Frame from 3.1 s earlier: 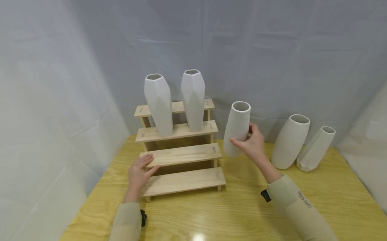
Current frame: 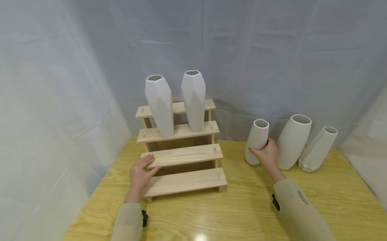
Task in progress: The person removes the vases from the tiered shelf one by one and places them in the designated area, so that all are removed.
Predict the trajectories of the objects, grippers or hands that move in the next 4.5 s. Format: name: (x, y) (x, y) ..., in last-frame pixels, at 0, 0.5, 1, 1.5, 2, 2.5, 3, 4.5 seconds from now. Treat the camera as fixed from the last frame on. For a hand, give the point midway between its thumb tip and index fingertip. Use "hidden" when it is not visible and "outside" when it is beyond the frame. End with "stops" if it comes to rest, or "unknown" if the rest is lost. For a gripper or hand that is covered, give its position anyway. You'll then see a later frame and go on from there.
right hand: (250, 143) (252, 143) (252, 142) (258, 142) (258, 143) (246, 139) (230, 133) (197, 113)

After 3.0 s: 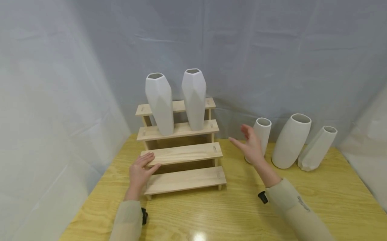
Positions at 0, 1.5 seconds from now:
right hand: (230, 132) (197, 112)

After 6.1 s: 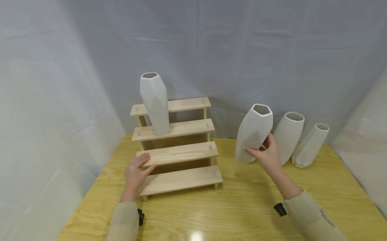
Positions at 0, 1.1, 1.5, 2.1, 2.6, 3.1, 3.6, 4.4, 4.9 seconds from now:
faceted white vase: (253, 133) (286, 147) (294, 151) (301, 154) (305, 156) (307, 159) stops
right hand: (245, 139) (277, 152) (284, 155) (288, 157) (293, 159) (294, 160) (293, 162) (295, 160) (297, 160)

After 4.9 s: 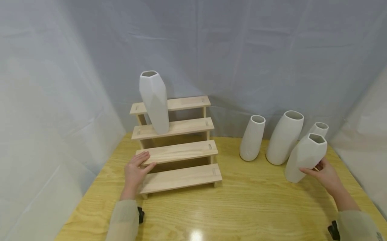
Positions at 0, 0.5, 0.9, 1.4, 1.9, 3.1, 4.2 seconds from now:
right hand: (296, 159) (301, 154) (311, 147) (320, 138) (307, 135) (242, 127) (196, 121)

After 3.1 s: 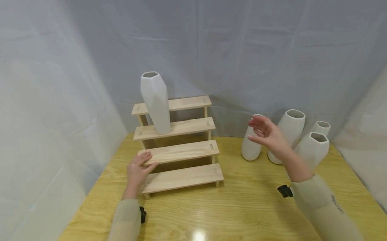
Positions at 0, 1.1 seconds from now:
right hand: (243, 127) (197, 121)

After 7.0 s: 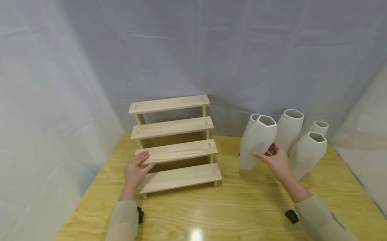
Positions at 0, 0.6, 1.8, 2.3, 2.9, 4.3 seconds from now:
faceted white vase: (258, 143) (268, 149) (271, 153) stops
right hand: (252, 145) (261, 151) (264, 155) (264, 155) (267, 155) (274, 152)

